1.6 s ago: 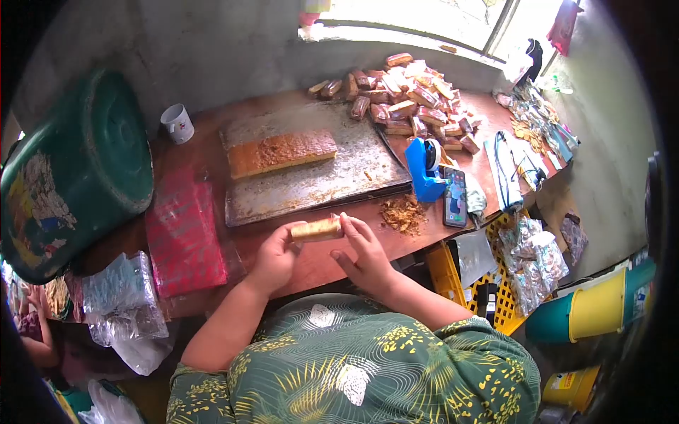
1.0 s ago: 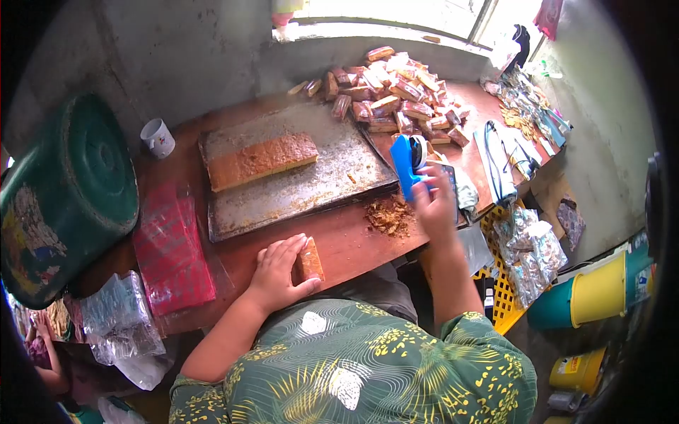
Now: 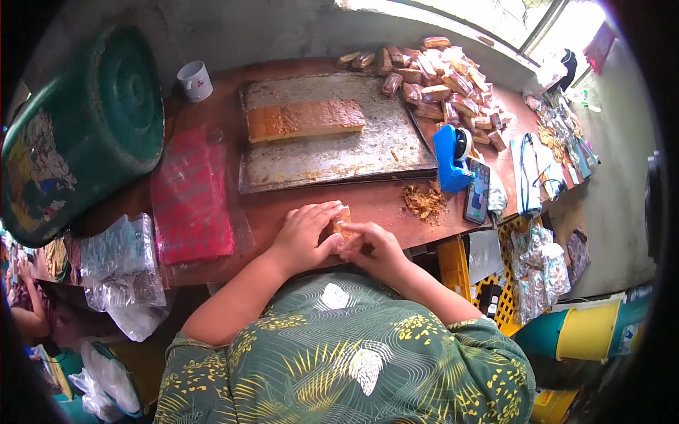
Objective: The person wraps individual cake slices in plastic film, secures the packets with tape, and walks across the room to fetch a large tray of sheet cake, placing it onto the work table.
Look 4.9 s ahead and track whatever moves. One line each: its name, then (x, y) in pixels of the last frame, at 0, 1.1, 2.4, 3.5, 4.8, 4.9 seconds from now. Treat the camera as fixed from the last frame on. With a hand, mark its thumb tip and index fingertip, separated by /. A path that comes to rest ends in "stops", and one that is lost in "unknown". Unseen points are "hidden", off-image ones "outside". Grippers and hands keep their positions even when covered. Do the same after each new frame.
black smartphone: (477, 192) (486, 175) (481, 180) stops
left hand: (338, 239)/(339, 209) (333, 241)/(332, 223) (335, 247)/(329, 229) (287, 183)/(284, 177) (284, 187)/(280, 182) (251, 183)/(245, 177)
right hand: (345, 260)/(342, 223) (462, 191)/(498, 180) (327, 236)/(334, 209) (248, 133)/(260, 108) (356, 149)/(355, 124) (356, 148)/(354, 125)

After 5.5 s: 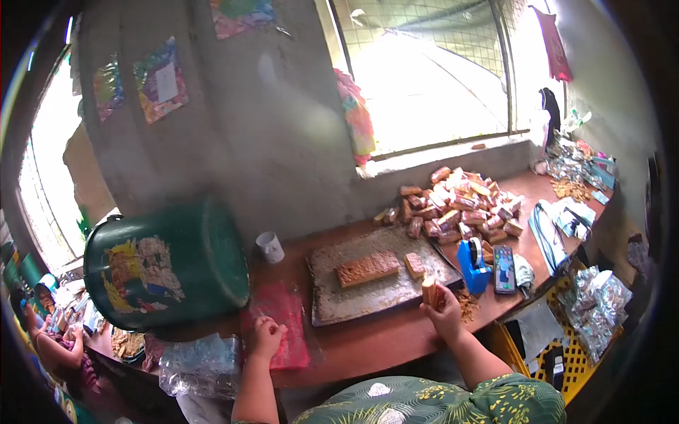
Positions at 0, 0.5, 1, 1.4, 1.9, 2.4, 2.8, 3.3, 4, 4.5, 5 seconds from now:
cake slice: (431, 293) (443, 287) (436, 291) (385, 338) (376, 334) (376, 338) stops
clear plastic film sheet: hidden (271, 309) (372, 316) (366, 336) (369, 325) (382, 332) (382, 323) (383, 330) (386, 333) (386, 337) (381, 337)
left hand: (284, 329)/(275, 332) (272, 323)/(272, 326) (406, 361)/(403, 343) (365, 361)/(349, 336) (363, 356)/(349, 334) (373, 315)/(369, 309) (378, 326)/(378, 315) (381, 334)/(378, 306) (375, 339)/(376, 315) (360, 337)/(360, 326) (357, 341)/(354, 338)
right hand: (421, 306)/(432, 283) (449, 288)/(438, 285) (445, 291)/(433, 289) (396, 350)/(384, 323) (385, 343)/(377, 319) (396, 361)/(389, 358) (387, 329)/(384, 323) (387, 330)/(386, 324) (386, 333)/(386, 327) (404, 328)/(405, 323) (401, 333)/(402, 328)

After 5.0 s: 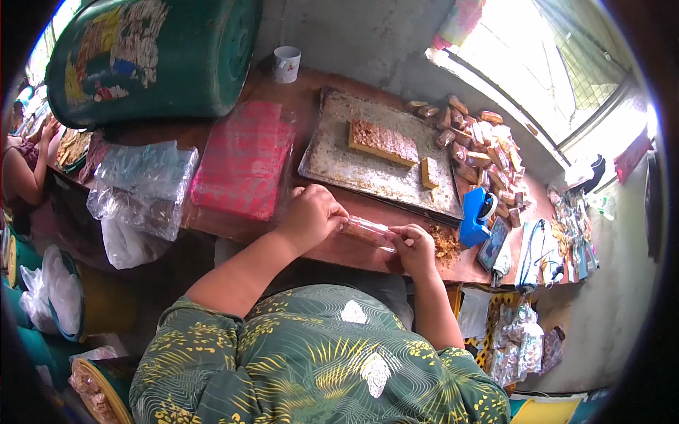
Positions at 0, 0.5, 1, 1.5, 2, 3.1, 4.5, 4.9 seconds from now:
cake slice: (364, 230) (362, 234) (365, 235) (384, 235) (385, 243) (383, 239) hidden hidden
cake slice: (430, 173) (430, 173) (430, 173) (430, 173) (430, 173) (430, 173) (426, 201) (425, 219)
clear plastic film sheet: (367, 229) (365, 234) (367, 235) (384, 237) (385, 243) (382, 241) hidden hidden
clear plastic film sheet: hidden hidden hidden hidden hidden hidden (255, 150) (365, 194)
left hand: (344, 221)/(341, 214) (332, 229)/(337, 225) (346, 241)/(346, 222) (379, 248)/(385, 220) (383, 259)/(391, 226) (386, 233)/(398, 207) (248, 140)/(246, 144) (378, 245)/(377, 231)
right hand: (388, 236)/(391, 232) (389, 254)/(387, 242) (376, 262)/(383, 244) (386, 265)/(384, 256) (485, 218)/(496, 213) (380, 245)/(398, 213) (428, 215)/(444, 201) (423, 236)/(441, 219)

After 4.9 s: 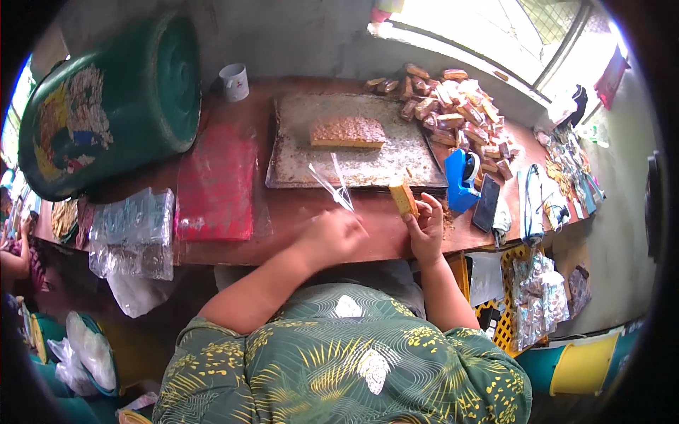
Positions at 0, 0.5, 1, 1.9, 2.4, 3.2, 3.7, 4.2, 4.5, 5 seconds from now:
cake slice: (403, 198) (343, 213) (341, 221) (348, 224) (348, 224) (343, 226) (343, 224) (362, 220) (365, 234) (366, 236)
clear plastic film sheet: (335, 189) (334, 231) (342, 208) (350, 219) (350, 218) (346, 226) (346, 224) (365, 222) (364, 234) (366, 236)
left hand: (361, 236)/(357, 222) (325, 251)/(315, 212) (329, 205)/(318, 174) (347, 221)/(356, 188) (316, 216)/(322, 218) (314, 227)/(311, 223) (322, 235)/(318, 221) (350, 221)/(353, 202) (366, 254)/(364, 214) (368, 255)/(365, 221)
right hand: (405, 215)/(421, 194) (360, 228)/(360, 195) (359, 269)/(356, 241) (359, 225)/(362, 216) (376, 213)/(373, 217) (374, 230)/(371, 222) (368, 237)/(366, 227) (372, 242)/(369, 228) (401, 231)/(404, 214) (469, 183)/(479, 180)

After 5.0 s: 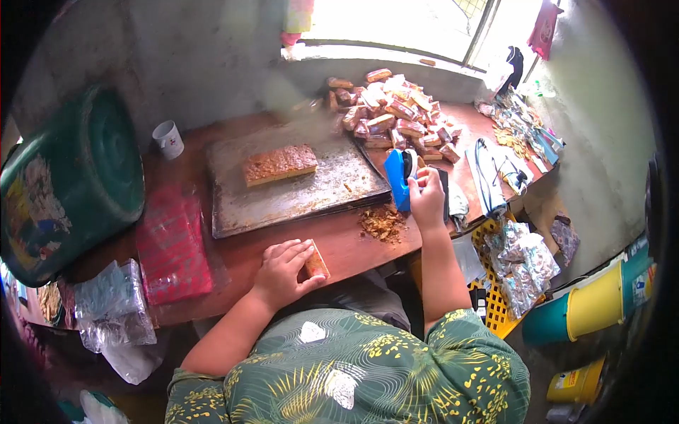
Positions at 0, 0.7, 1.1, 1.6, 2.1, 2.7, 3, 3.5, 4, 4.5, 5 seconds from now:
cake slice: (315, 263) (306, 263) (312, 259) (408, 88) hidden hidden hidden hidden hidden hidden hidden
clear plastic film sheet: (315, 263) (308, 263) (312, 259) (408, 88) hidden hidden hidden hidden hidden hidden hidden
wrapped cake slice: hidden hidden hidden hidden hidden (425, 93) (430, 84) (302, 217) (294, 263) (354, 227) hidden
left hand: (323, 280)/(311, 249) (318, 280)/(304, 247) (302, 238)/(301, 214) (313, 246)/(313, 233) (316, 248)/(317, 242) (314, 243)/(315, 238) (315, 237)/(315, 234) (288, 207)/(318, 209) (282, 251)/(298, 238) (298, 269)/(297, 252) (254, 243)/(250, 233)
right hand: (410, 181)/(420, 175) (317, 272)/(317, 250) (318, 270)/(306, 224) (410, 111)/(415, 107) (417, 79)/(417, 89) (428, 81)/(427, 85) (442, 72)/(439, 76) (321, 235)/(320, 229) (310, 245)/(320, 225) (365, 232)/(362, 204) (317, 169)/(320, 148)

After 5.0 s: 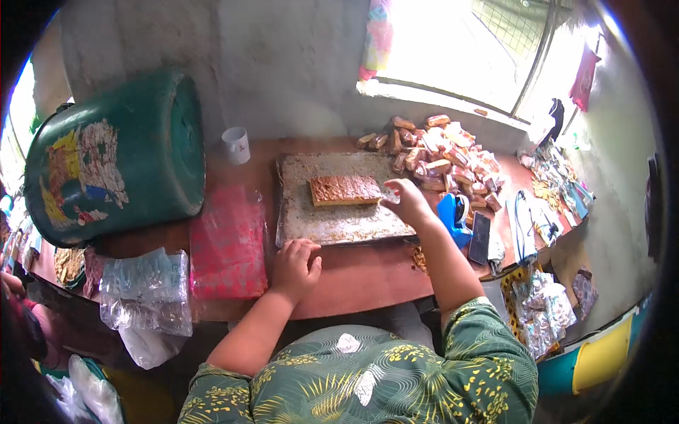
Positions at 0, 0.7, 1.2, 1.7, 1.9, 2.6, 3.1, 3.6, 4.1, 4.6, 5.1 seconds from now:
cake slice: (375, 189) (379, 176) (403, 188) stops
cake slice: hidden (361, 189) (361, 189) (365, 186) (365, 184) (378, 187) (389, 190) stops
cake slice: hidden hidden hidden (349, 189) (349, 189) (349, 189) (351, 182) (360, 181) (354, 183) hidden hidden
right hand: (382, 202)/(387, 182) (387, 187)/(390, 166) (408, 196)/(417, 174) (371, 198)/(378, 174) (366, 197)/(374, 173) (361, 199)/(369, 171) (354, 199)/(360, 171) (372, 192)/(365, 175) (342, 196)/(348, 165) (347, 195)/(344, 172) (355, 195)/(352, 173)

